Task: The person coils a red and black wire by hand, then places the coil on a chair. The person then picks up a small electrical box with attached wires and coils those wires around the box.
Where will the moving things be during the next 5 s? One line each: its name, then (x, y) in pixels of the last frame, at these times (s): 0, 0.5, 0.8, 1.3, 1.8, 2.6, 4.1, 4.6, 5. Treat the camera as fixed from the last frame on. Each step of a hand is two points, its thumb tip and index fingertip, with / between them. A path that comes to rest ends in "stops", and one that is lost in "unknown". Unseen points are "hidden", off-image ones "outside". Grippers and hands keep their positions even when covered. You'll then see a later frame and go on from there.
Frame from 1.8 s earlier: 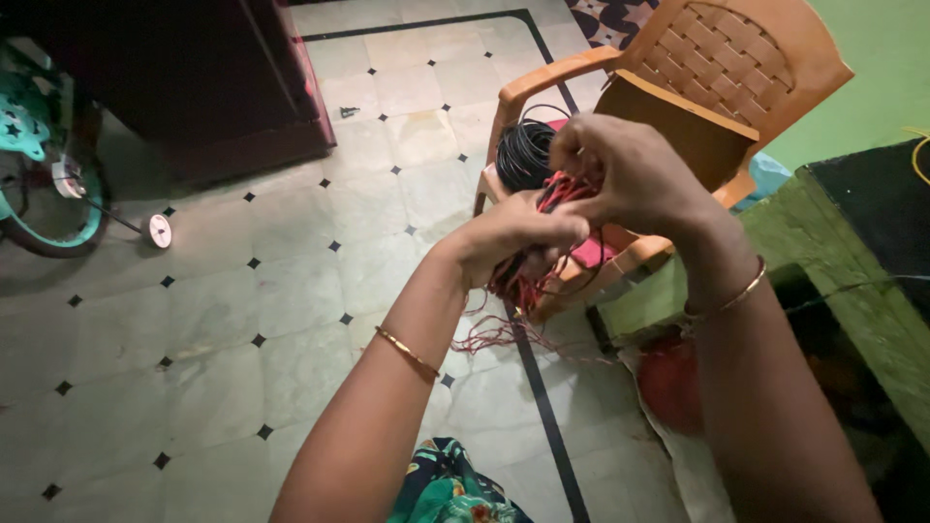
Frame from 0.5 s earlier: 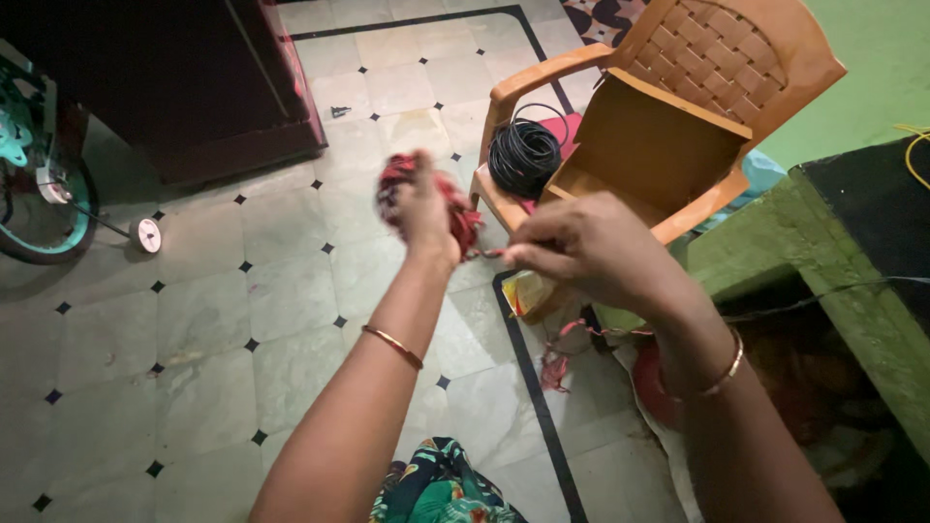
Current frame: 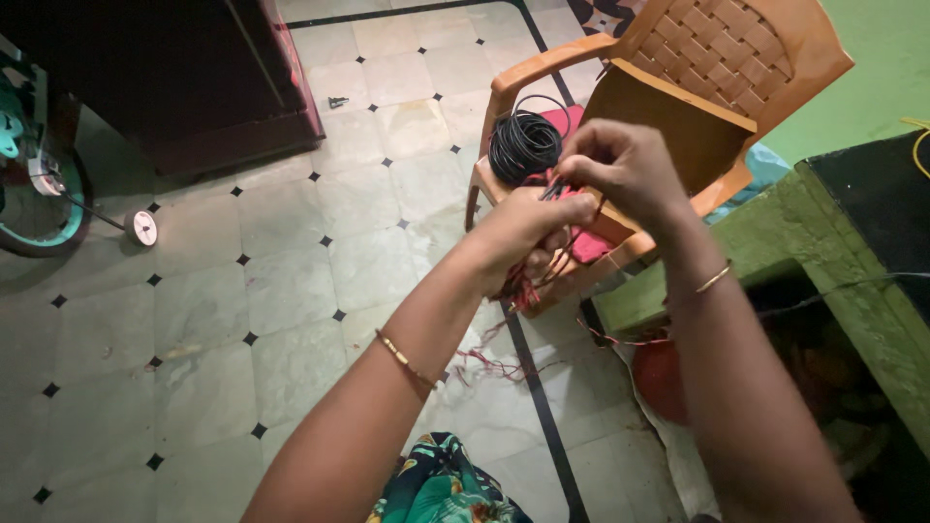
red and black twisted wire: (541, 244) (445, 125) (413, 153) (443, 180) (449, 233) (513, 221) (480, 167) (448, 198) (539, 240)
left hand: (589, 194)/(576, 225) (382, 40)/(433, 57) (347, 88)/(379, 97) (400, 103)/(431, 118) (495, 198)/(493, 218) (527, 154)/(544, 183) (468, 116)/(502, 122) (458, 143)/(473, 175) (566, 192)/(565, 219)
right hand: (562, 158)/(567, 158) (607, 254)/(598, 267) (650, 230)/(647, 252) (679, 197)/(664, 211) (766, 200)/(757, 206) (601, 242)/(586, 246) (600, 242)/(593, 254) (522, 262)/(535, 249) (547, 188)/(559, 160)

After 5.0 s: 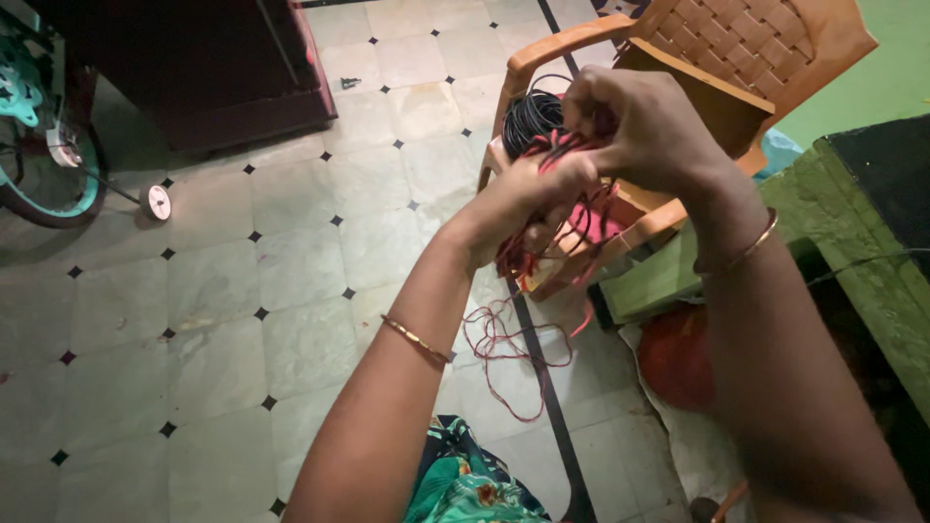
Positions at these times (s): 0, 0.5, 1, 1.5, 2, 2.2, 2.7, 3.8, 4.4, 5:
red and black twisted wire: (552, 208) (519, 167) (341, 67) (555, 126) (389, 98) (393, 121) (532, 201) (527, 167) (500, 125) (458, 144)
left hand: (582, 157)/(579, 186) (515, 113)/(549, 120) (272, 1)/(302, 7) (570, 65)/(584, 85) (310, 39)/(353, 66) (365, 58)/(401, 81) (535, 144)/(573, 177) (518, 98)/(547, 143) (493, 62)/(526, 68) (489, 90)/(492, 126)
right hand: (562, 156)/(574, 127) (605, 209)/(602, 212) (709, 266)/(713, 261) (553, 163)/(539, 155) (583, 299)/(579, 300) (564, 281)/(566, 268) (556, 110)/(554, 108) (533, 129)/(539, 110) (615, 179)/(606, 173) (523, 211)/(534, 202)

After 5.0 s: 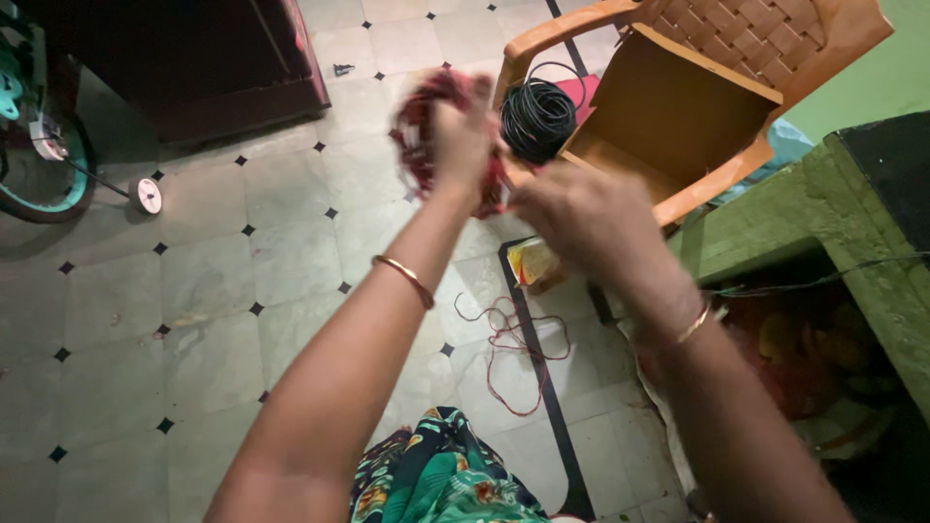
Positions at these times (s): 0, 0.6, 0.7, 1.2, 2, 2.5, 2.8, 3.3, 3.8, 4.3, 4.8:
red and black twisted wire: (448, 142) (530, 205) (519, 181) (392, 135) (505, 183) (415, 151) (542, 216) (476, 124) (463, 195) (565, 238) (411, 128)
left hand: (481, 83)/(485, 121) (537, 198)/(567, 187) (488, 147)/(544, 137) (383, 73)/(390, 97) (481, 137)/(521, 134) (414, 83)/(427, 109) (510, 145)/(566, 190) (407, 59)/(455, 64) (489, 132)/(508, 173) (593, 240)/(598, 234) (408, 62)/(423, 95)
right hand: (515, 215)/(526, 205) (622, 133)/(621, 134) (621, 160)/(621, 162) (563, 262)/(572, 256) (609, 173)/(600, 183) (557, 235)/(556, 225) (563, 136)/(573, 110) (633, 219)/(625, 233) (559, 235)/(556, 226) (618, 156)/(603, 153) (595, 279)/(590, 273)

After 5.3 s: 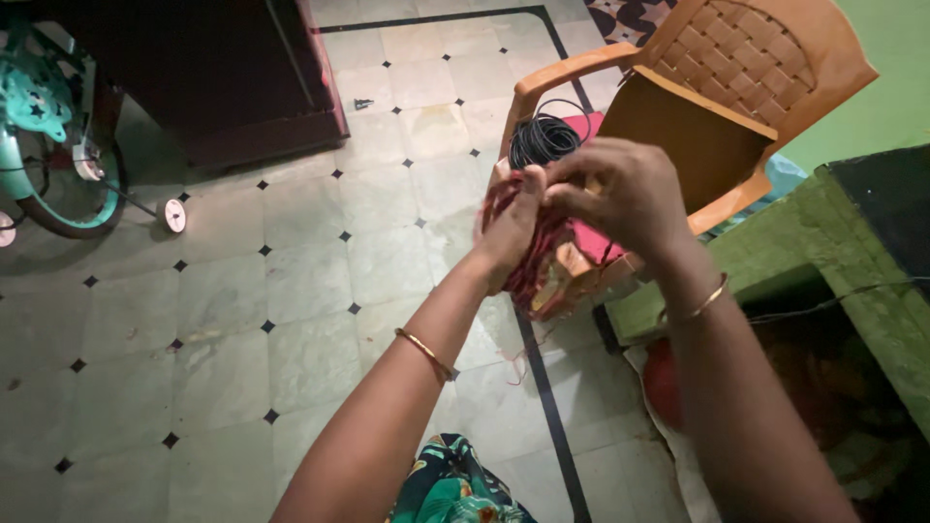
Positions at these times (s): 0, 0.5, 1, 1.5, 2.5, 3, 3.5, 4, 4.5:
red and black twisted wire: (529, 240) (541, 226) (414, 162) (538, 237) (476, 187) (464, 198) (542, 288) (595, 285) (551, 246)
left hand: (530, 172)/(570, 212) (554, 188)/(558, 197) (401, 109)/(420, 129) (529, 169)/(572, 213) (433, 144)/(448, 117) (517, 186)/(507, 203) (553, 337)/(554, 324) (583, 299)/(574, 256) (541, 230)/(536, 214)
right hand: (545, 191)/(556, 178) (606, 175)/(599, 169) (586, 307)/(583, 296) (544, 203)/(562, 179) (617, 283)/(610, 273) (549, 298)/(549, 285) (587, 257)/(578, 242) (589, 242)/(579, 257) (652, 184)/(640, 185)

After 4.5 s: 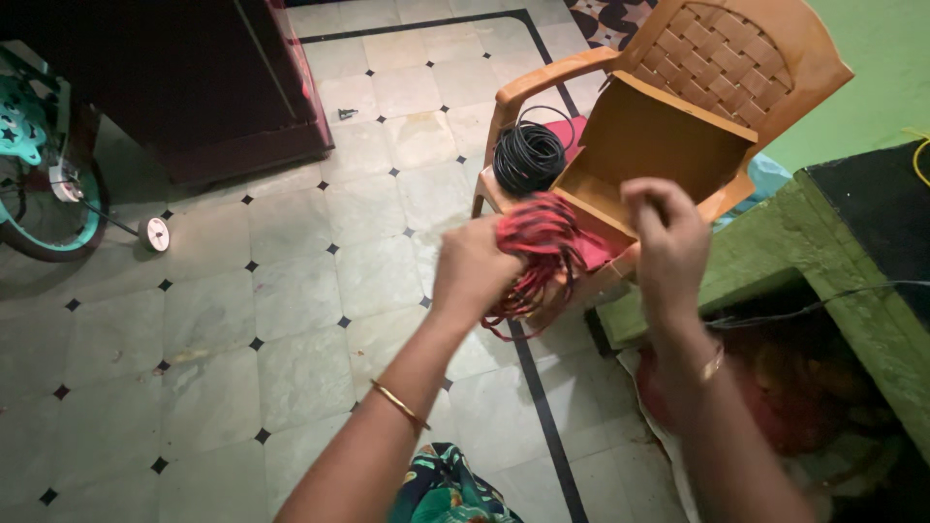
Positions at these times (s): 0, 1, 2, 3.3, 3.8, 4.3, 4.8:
red and black twisted wire: (536, 259) (544, 248) (549, 298) (567, 284) (562, 285) (527, 274) (538, 294)
left hand: (525, 243)/(520, 226) (519, 255)/(528, 239) (535, 277)/(544, 249) (554, 283)/(560, 239) (547, 267)/(561, 221) (533, 248)/(515, 215) (557, 264)/(547, 223)
right hand: (635, 193)/(624, 194) (575, 272)/(582, 261) (574, 236)/(566, 233) (579, 218)/(568, 230) (575, 213)/(565, 208) (529, 270)/(537, 256) (544, 266)/(583, 267)

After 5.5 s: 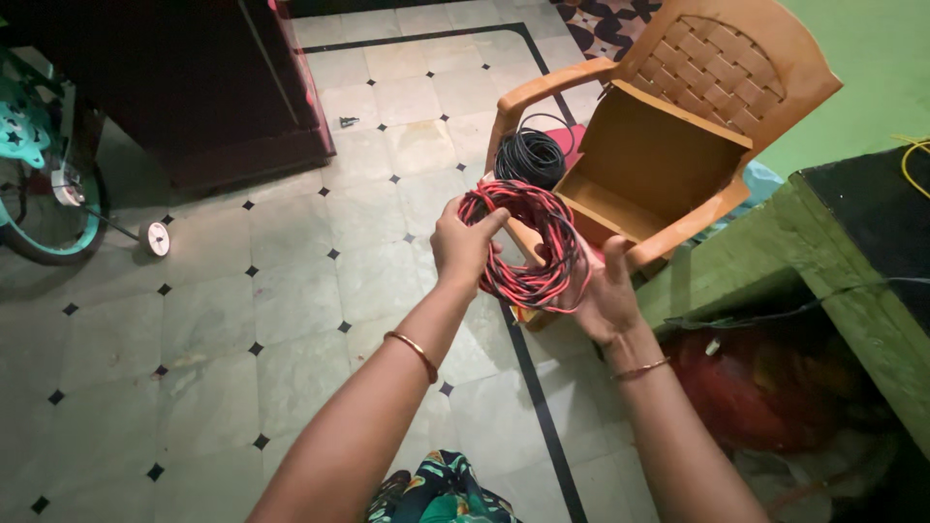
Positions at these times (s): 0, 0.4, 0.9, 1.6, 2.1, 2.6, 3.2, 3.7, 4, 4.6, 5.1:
red and black twisted wire: (523, 244) (515, 220) (512, 158) (535, 138) (544, 139) (537, 140) (531, 149) (534, 139) (529, 146) (526, 149) (548, 110)
left hand: (507, 210)/(487, 202) (500, 194)/(486, 188) (497, 137)/(482, 134) (525, 122)/(512, 125) (525, 131)/(520, 119) (520, 130)/(514, 119) (525, 141)/(512, 127) (524, 139)/(528, 109) (525, 152)/(525, 117) (520, 155)/(519, 123) (542, 131)/(545, 98)
right hand: (617, 231)/(548, 222) (549, 210)/(548, 209) (545, 146)/(544, 154) (567, 126)/(561, 137) (572, 127)/(567, 136) (557, 134)/(578, 126) (546, 153)/(561, 142) (527, 150)/(557, 131) (526, 155)/(554, 136) (521, 157)/(549, 138) (550, 143)/(580, 116)

